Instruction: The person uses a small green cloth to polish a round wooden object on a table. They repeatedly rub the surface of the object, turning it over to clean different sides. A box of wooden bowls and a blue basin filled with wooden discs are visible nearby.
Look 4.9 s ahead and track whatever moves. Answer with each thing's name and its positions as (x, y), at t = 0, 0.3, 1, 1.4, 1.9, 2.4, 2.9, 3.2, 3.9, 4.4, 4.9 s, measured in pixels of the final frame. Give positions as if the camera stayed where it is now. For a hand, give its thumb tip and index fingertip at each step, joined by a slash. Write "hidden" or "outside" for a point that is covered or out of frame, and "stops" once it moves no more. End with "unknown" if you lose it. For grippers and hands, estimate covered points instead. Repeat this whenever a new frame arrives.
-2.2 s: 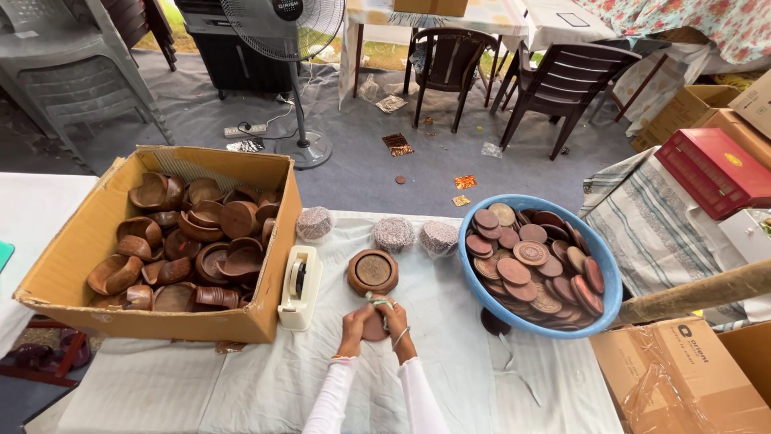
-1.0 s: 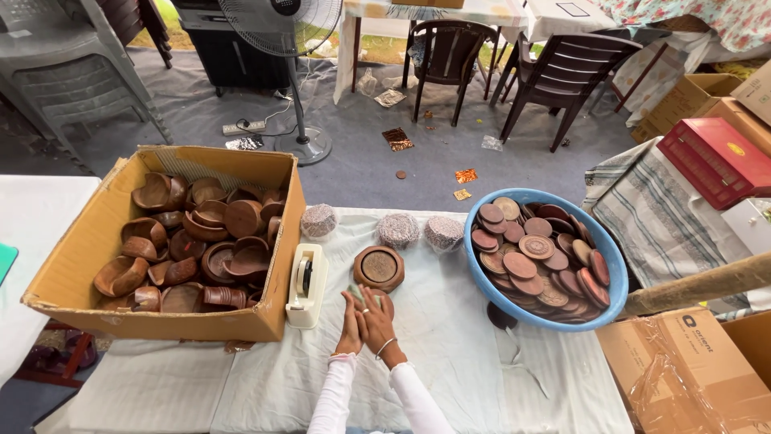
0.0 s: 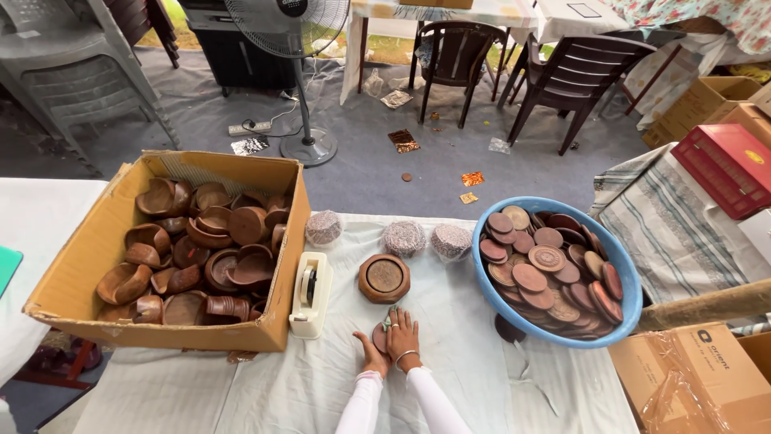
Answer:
round wooden disc: (384, 338) (391, 336) (391, 336) (383, 339) (382, 339) (381, 337) (382, 338) (379, 336) (382, 329) (388, 321) (377, 315)
small green cloth: (388, 322) (383, 338) (385, 352) (380, 334) (383, 321) (386, 320) (372, 345) (365, 329) (387, 325) (400, 328) (364, 315)
left hand: (352, 331)/(385, 321) (353, 330)/(383, 322) (351, 322)/(388, 320) (348, 330)/(383, 324) (346, 329)/(380, 325) (344, 328)/(382, 322) (345, 330)/(374, 329) (345, 327)/(366, 323) (365, 319)/(384, 316) (379, 312)/(384, 313) (351, 299)/(382, 292)
right hand: (388, 328)/(392, 308) (386, 350)/(379, 327) (390, 360)/(380, 336) (385, 335)/(387, 312) (382, 328)/(386, 307) (384, 328)/(386, 308) (376, 352)/(364, 330) (373, 342)/(371, 319) (385, 329)/(391, 310) (398, 313)/(398, 307) (370, 316)/(365, 299)

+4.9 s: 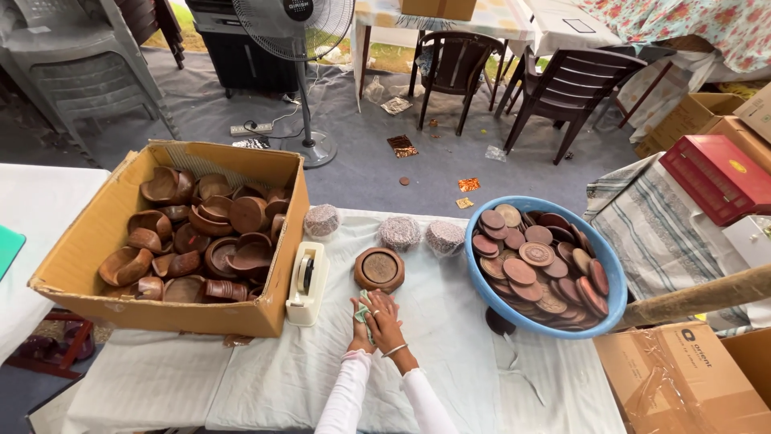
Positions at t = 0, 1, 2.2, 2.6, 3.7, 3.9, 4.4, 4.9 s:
round wooden disc: (375, 312) (377, 307) (374, 309) (376, 325) (368, 321) (371, 325) stops
small green cloth: (363, 311) (362, 310) (361, 322) (386, 318) (388, 309) (379, 310) (374, 315) (378, 320)
left hand: (350, 296)/(380, 290) (355, 299)/(376, 290) (356, 297)/(378, 289) (367, 309)/(388, 306) (346, 307)/(369, 308) (351, 309)/(376, 307) (361, 305)/(385, 306) (367, 306)/(388, 309)
right hand: (368, 313)/(363, 296) (367, 327)/(362, 310) (369, 325)/(360, 310) (387, 309)/(387, 293) (398, 306)/(393, 301) (395, 311)/(396, 301) (384, 319)/(387, 311) (376, 320)/(381, 306)

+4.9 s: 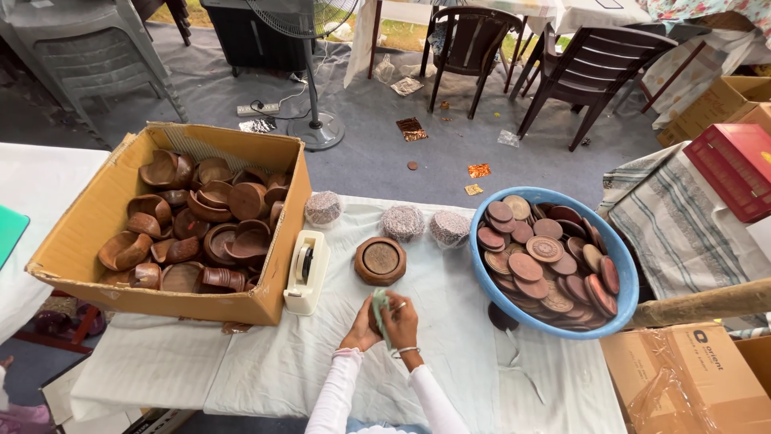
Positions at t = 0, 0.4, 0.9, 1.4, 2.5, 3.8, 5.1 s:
round wooden disc: (377, 317) (378, 303) (376, 312) (384, 311) (384, 303) (375, 296) (376, 301)
small green cloth: (381, 309) (367, 321) (384, 307) (389, 314) (374, 320) (376, 308) (389, 294)
left hand: (370, 294)/(391, 297) (356, 290)/(378, 298) (366, 291)/(384, 287) (369, 292)/(390, 296) (348, 290)/(383, 297) (342, 289)/(375, 283) (360, 287)/(383, 286)
right hand: (379, 308)/(384, 295) (370, 314)/(371, 303) (386, 302)/(385, 285) (384, 326)/(377, 307) (372, 323)/(364, 306) (376, 323)/(374, 298) (387, 308)/(388, 282)

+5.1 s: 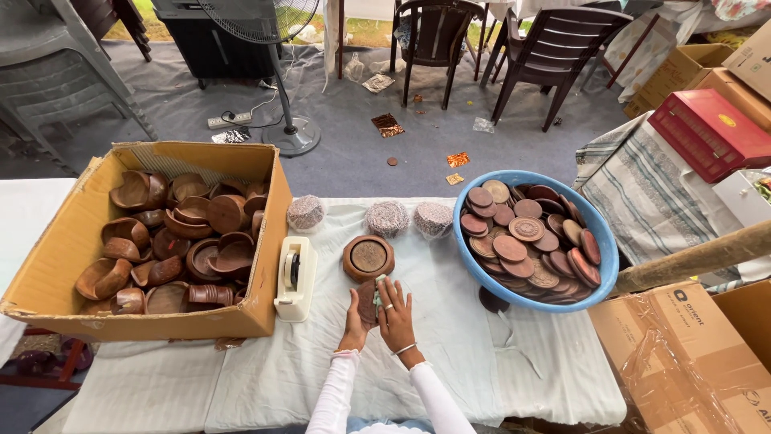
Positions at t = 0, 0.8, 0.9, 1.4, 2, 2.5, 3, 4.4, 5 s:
round wooden disc: (369, 301) (365, 294) (364, 296) (373, 296) (373, 297) (386, 302) (372, 312) stops
small green cloth: (379, 293) (366, 308) (371, 306) (360, 309) (359, 312) (363, 303) (371, 298) (384, 304) (387, 301)
left hand: (351, 290)/(373, 286) (342, 291)/(364, 283) (341, 292)/(363, 284) (337, 294)/(367, 290) (334, 296)/(370, 291) (348, 296)/(377, 290) stops
right hand: (379, 307)/(377, 282) (370, 322)/(367, 296) (371, 325)/(365, 300) (364, 323)/(356, 300) (367, 323)/(356, 301) (368, 312)/(361, 291) (372, 309)/(365, 288) (386, 305)/(387, 284) (388, 302)/(389, 282)

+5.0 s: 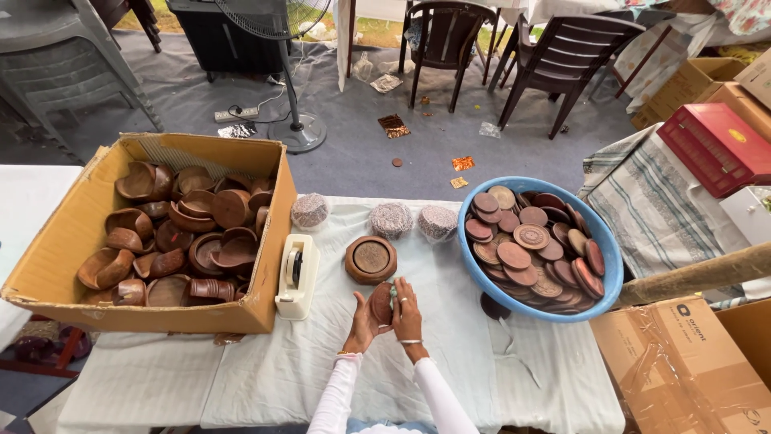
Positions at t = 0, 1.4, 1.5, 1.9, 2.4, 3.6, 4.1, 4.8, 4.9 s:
small green cloth: (394, 295) (379, 289) (376, 291) (384, 295) (384, 305) (383, 311) (372, 313) (368, 308) (373, 306)
left hand: (353, 291)/(383, 285) (348, 304)/(380, 300) (347, 305)/(378, 299) (370, 306)/(380, 302) (370, 306)/(377, 300) (366, 306)/(373, 301) (370, 304)/(372, 294) (389, 322)/(384, 307) (388, 321)/(382, 304)
right hand: (395, 296)/(397, 276) (379, 306)/(382, 285) (379, 309)/(383, 288) (383, 313)/(386, 290) (387, 329)/(383, 306) (386, 333)/(382, 310) (374, 335)/(371, 312) (375, 317)/(359, 305) (375, 312)/(363, 298)

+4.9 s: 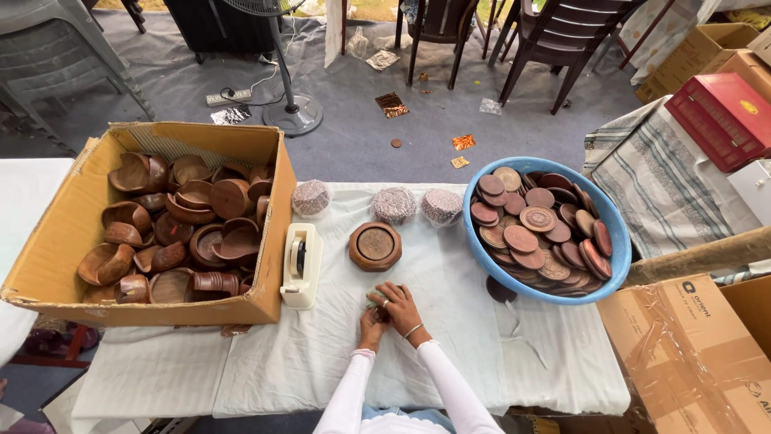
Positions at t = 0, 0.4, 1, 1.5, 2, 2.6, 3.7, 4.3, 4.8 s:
round wooden disc: (388, 306) (389, 301) (390, 301) (391, 306) (386, 283) (389, 283) (389, 298) (380, 282) (378, 270)
small green cloth: (377, 303) (397, 284) (402, 293) (388, 293) (400, 295) (411, 281) (399, 294) (384, 267) (388, 261)
left hand: (393, 315)/(386, 298) (393, 314)/(385, 294) (396, 313)/(388, 292) (396, 315)/(389, 293) (382, 287)/(379, 279) (381, 277)/(383, 267) (384, 276)/(386, 276) (371, 257)/(375, 256) (364, 264)/(373, 260)
right hand: (380, 308)/(367, 295) (401, 287)/(397, 277) (398, 288)/(391, 277) (394, 297)/(380, 289) (405, 294)/(407, 279) (404, 293)/(415, 271) (403, 278)/(402, 284) (385, 258)/(380, 249) (390, 269)/(395, 251)

